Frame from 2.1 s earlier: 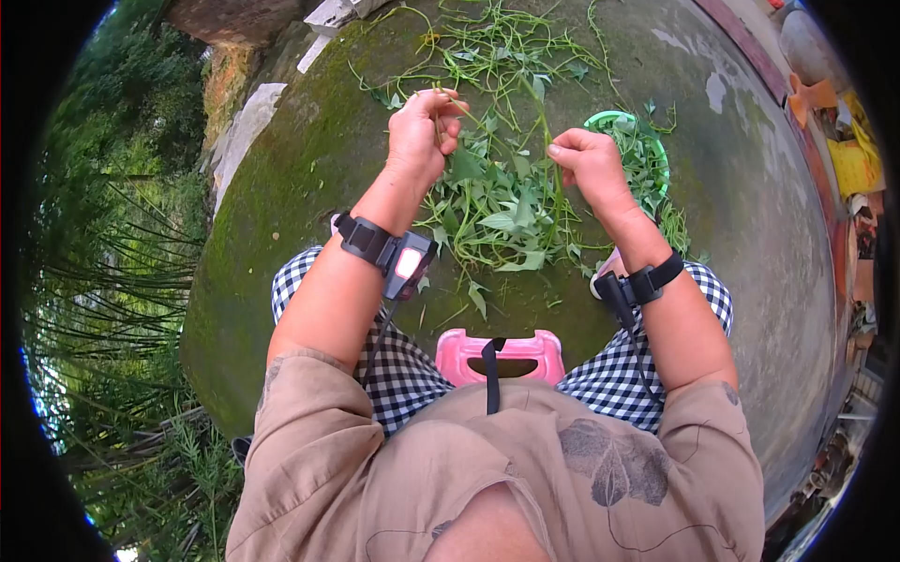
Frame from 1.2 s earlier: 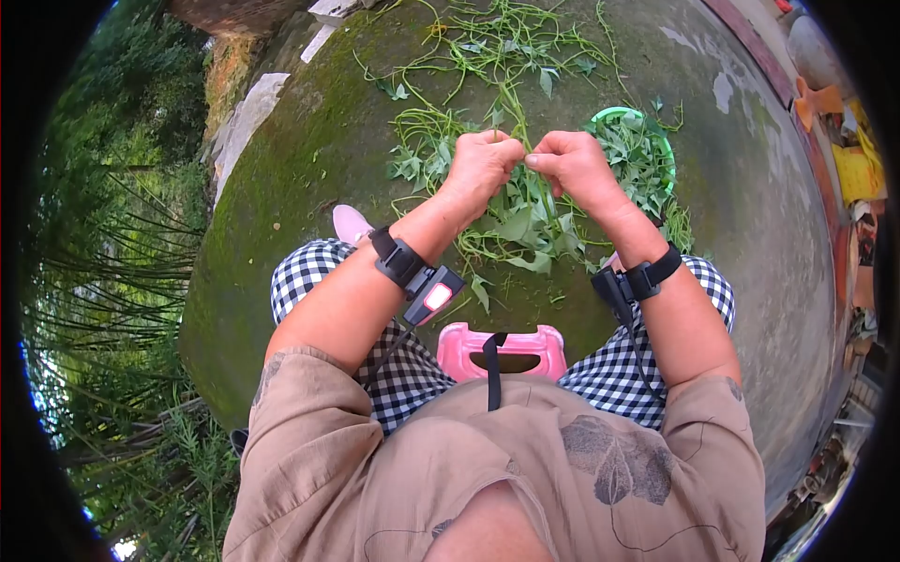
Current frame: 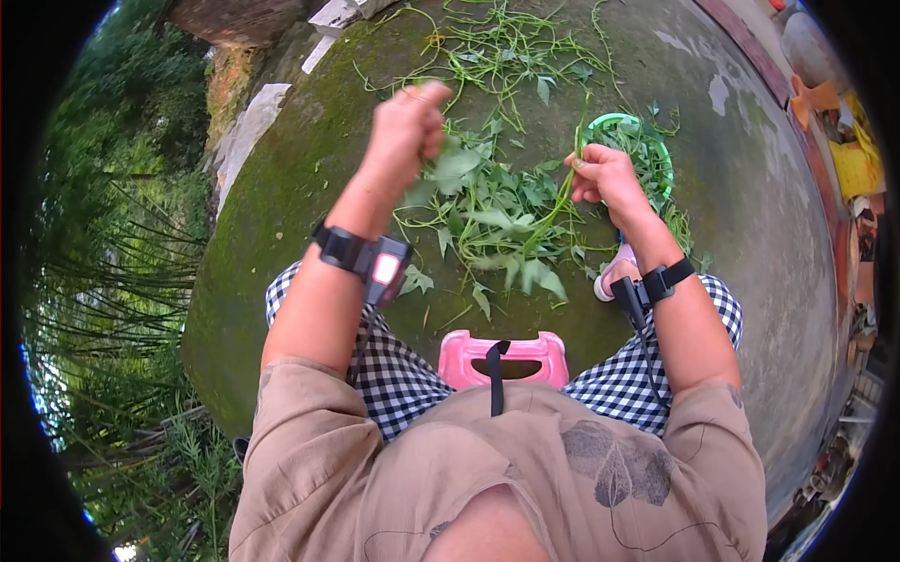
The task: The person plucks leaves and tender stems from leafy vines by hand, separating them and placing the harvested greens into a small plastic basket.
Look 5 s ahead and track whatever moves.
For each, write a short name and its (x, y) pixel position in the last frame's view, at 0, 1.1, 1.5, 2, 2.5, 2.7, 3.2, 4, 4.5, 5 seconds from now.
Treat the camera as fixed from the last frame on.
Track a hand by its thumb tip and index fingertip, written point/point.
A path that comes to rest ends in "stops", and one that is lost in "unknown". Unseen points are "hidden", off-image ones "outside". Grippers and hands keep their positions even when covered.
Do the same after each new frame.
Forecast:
long leafy vine: (572, 174) (528, 170) (531, 167) (526, 170) (521, 173) (534, 167) (535, 172) (567, 180) (542, 171) (536, 160)
bunch of leafy stems: (444, 152) (502, 190) (504, 190) (508, 193) (491, 208) (496, 206) (498, 199) (459, 165) (515, 206) (505, 206)
left hand: (439, 93)/(444, 98) (513, 147)/(507, 147) (512, 143)/(511, 144) (517, 154)/(520, 160) (509, 156)/(516, 157) (525, 156)/(526, 159) (503, 137)/(514, 143) (481, 135)/(478, 127) (534, 179)/(531, 188) (516, 170)/(521, 177)
right hand: (574, 162)/(568, 164) (532, 161)/(528, 166) (533, 158)/(529, 163) (531, 168)/(528, 172) (523, 168)/(525, 174) (533, 166)/(535, 171) (537, 170)/(537, 175) (567, 176)/(570, 180) (545, 167)/(547, 169) (535, 159)/(532, 160)

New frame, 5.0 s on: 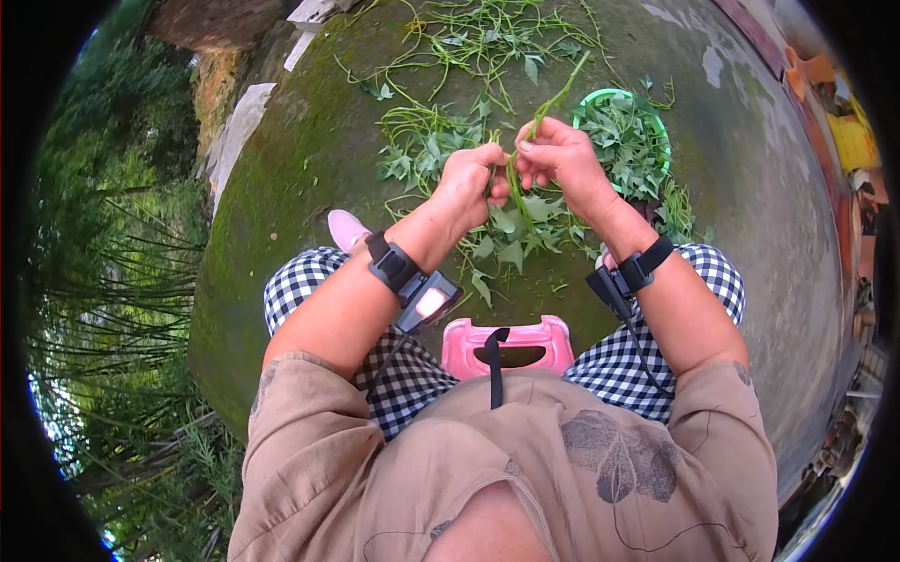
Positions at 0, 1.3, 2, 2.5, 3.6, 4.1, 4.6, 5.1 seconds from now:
long leafy vine: (523, 145) (564, 141) (555, 132) (581, 137) (559, 133) (578, 130) hidden hidden
bunch of leafy stems: (495, 194) (460, 170) (485, 194) (464, 154) (498, 199) (463, 187) (483, 180) (482, 183)
left hand: (504, 156)/(509, 163) (495, 151)/(495, 145) (496, 164)/(498, 171) (480, 129)/(484, 132) (515, 181)/(513, 188) (470, 168)/(472, 174) (482, 148)/(493, 150) (471, 127)/(500, 128)
right hand: (522, 144)/(519, 145) (570, 129)/(569, 129) (559, 122)/(558, 118) (576, 131)/(585, 138) (558, 128)/(563, 132) (575, 128)/(580, 131) (548, 80)/(549, 86) (495, 170)/(498, 173)

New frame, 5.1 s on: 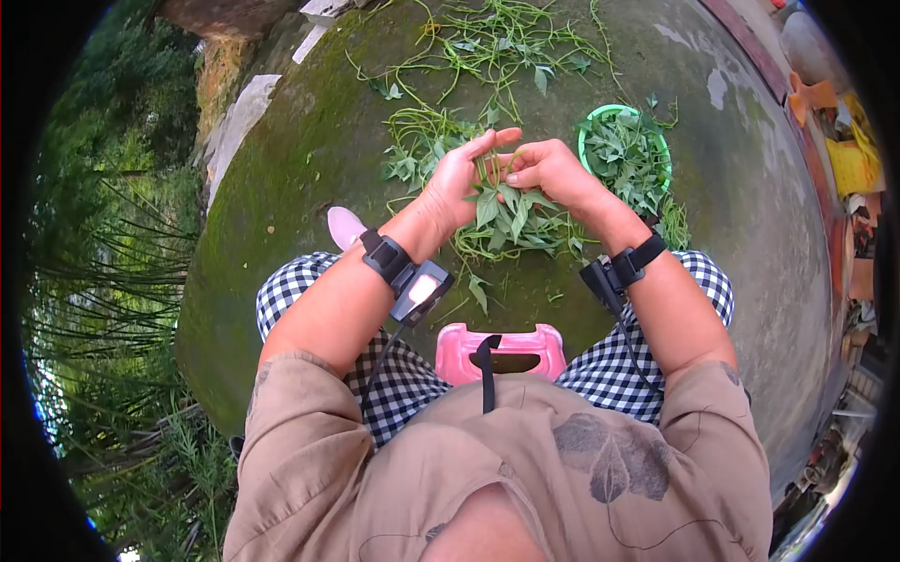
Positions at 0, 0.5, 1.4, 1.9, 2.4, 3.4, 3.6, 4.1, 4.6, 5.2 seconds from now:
bunch of leafy stems: (495, 190) (520, 192) (523, 190) (512, 181) (510, 182) (522, 182) (515, 177) (509, 191) (527, 193) (518, 205)
leafy vine tip: hidden hidden (582, 179) (654, 169) hidden hidden hidden hidden hidden hidden
left hand: (489, 133)/(516, 136) (511, 134)/(543, 143) (532, 145)/(551, 162) (513, 130)/(528, 150) (522, 142)/(526, 153) (527, 161)/(528, 162) (512, 139)/(520, 145) (521, 175)/(532, 171) (550, 179)/(546, 183) (532, 189)/(530, 192)
right hand: (509, 178)/(512, 181) (521, 181)/(532, 184) (575, 174)/(573, 170) (672, 158)/(680, 155) (554, 175)/(552, 181) (547, 176)/(551, 171) (557, 181)/(559, 177) (560, 188)/(565, 181) (556, 190)/(558, 185) (603, 157)/(605, 155)

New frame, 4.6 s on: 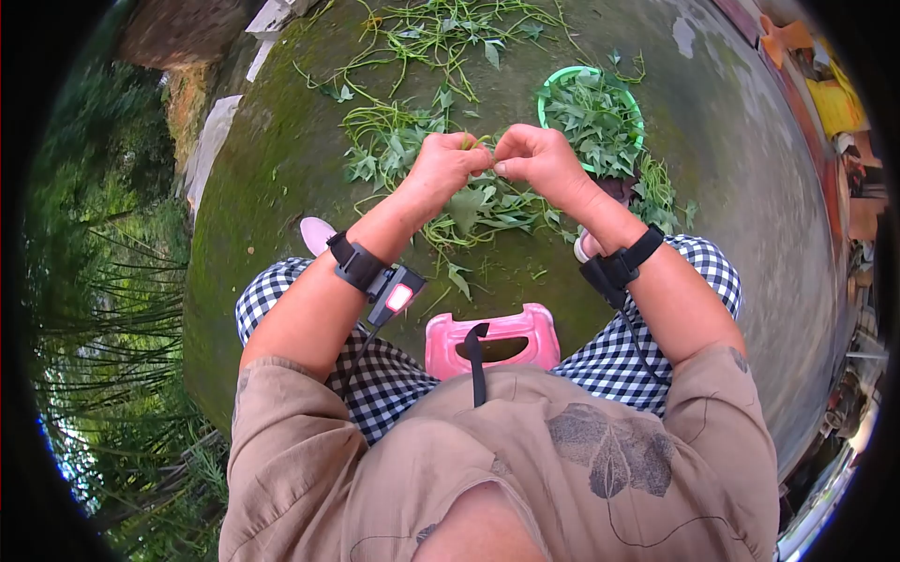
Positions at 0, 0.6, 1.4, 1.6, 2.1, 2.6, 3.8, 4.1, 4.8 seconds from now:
bunch of leafy stems: (470, 176) (465, 189) (460, 180) (454, 180) (454, 176) (472, 173) (427, 152) (427, 163) (437, 163)
left hand: (492, 157)/(489, 162) (478, 170)/(476, 174) (458, 145)/(458, 152) (454, 146)/(454, 153) (465, 141)/(469, 150) (478, 143)/(476, 157) (420, 92)/(443, 93) (424, 102)/(443, 97) (458, 156)/(455, 160)
right hand: (500, 168)/(504, 161) (548, 122)/(549, 120) (467, 161)/(460, 157) (463, 162)/(459, 161) (494, 140)/(495, 135) (490, 152)/(491, 146) (478, 142)/(476, 139) (444, 154)/(441, 150) (475, 147)/(475, 143)

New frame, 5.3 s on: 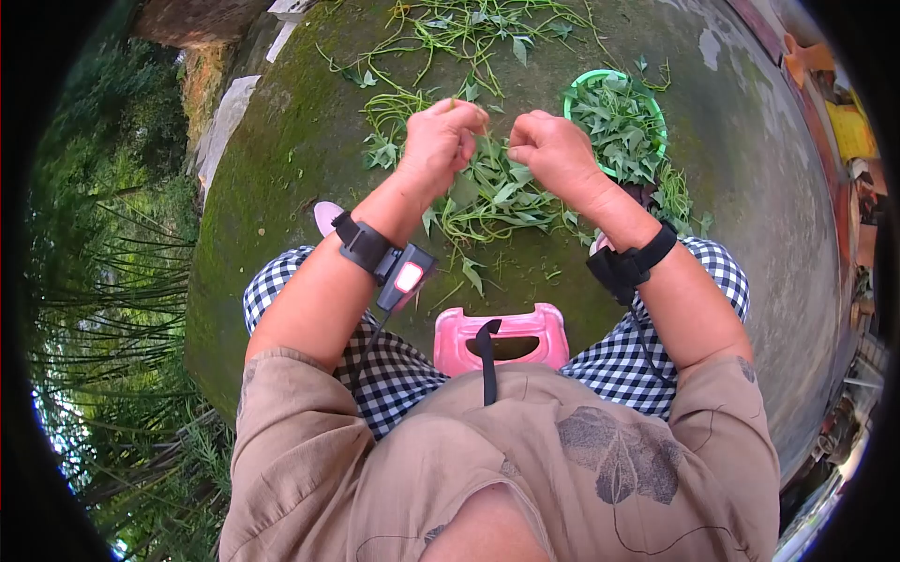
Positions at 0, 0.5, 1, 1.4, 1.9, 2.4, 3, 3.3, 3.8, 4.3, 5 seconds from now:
bunch of leafy stems: (461, 157) (439, 170) (480, 160) (479, 158) (458, 169) (496, 173) (449, 137) (474, 137) (524, 89) (505, 66) (492, 72)
left hand: (477, 114)/(480, 118) (461, 134)/(477, 135) (503, 149)/(501, 151) (500, 151)/(498, 154) (468, 124)/(473, 126) (505, 121)/(507, 120) (425, 80)/(451, 83) (448, 72)/(477, 79) (389, 66)/(392, 73) (467, 63)/(473, 59) (465, 55)/(466, 56)
right hand: (515, 152)/(521, 147) (541, 158)/(544, 151) (519, 157)/(518, 148) (519, 154)/(519, 148) (636, 114)/(646, 110) (502, 148)/(501, 144) (592, 117)/(599, 102) (476, 129)/(472, 131) (523, 87)/(518, 86) (503, 61)/(503, 59) (495, 49)/(490, 49)

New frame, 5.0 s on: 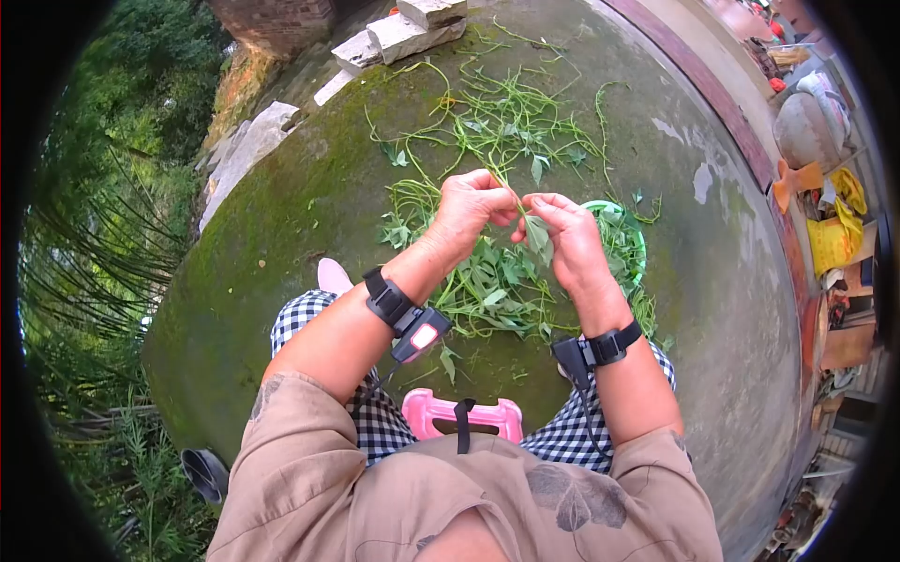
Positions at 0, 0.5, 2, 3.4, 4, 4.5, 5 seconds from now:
bunch of leafy stems: (526, 218) (523, 213) (462, 204) (530, 255) (498, 240) (476, 241) (516, 261)
left hand: (511, 200)/(511, 199) (503, 192)/(505, 188) (465, 174)/(471, 176) (526, 260)/(529, 262) (502, 232)/(504, 238) (484, 217)/(488, 227) (516, 274)/(510, 280)
right hand: (534, 202)/(529, 199) (546, 223)/(540, 210) (539, 244)/(540, 241) (580, 248)/(579, 247) (578, 247)/(579, 247) (525, 278)/(529, 283) (543, 254)/(538, 244)

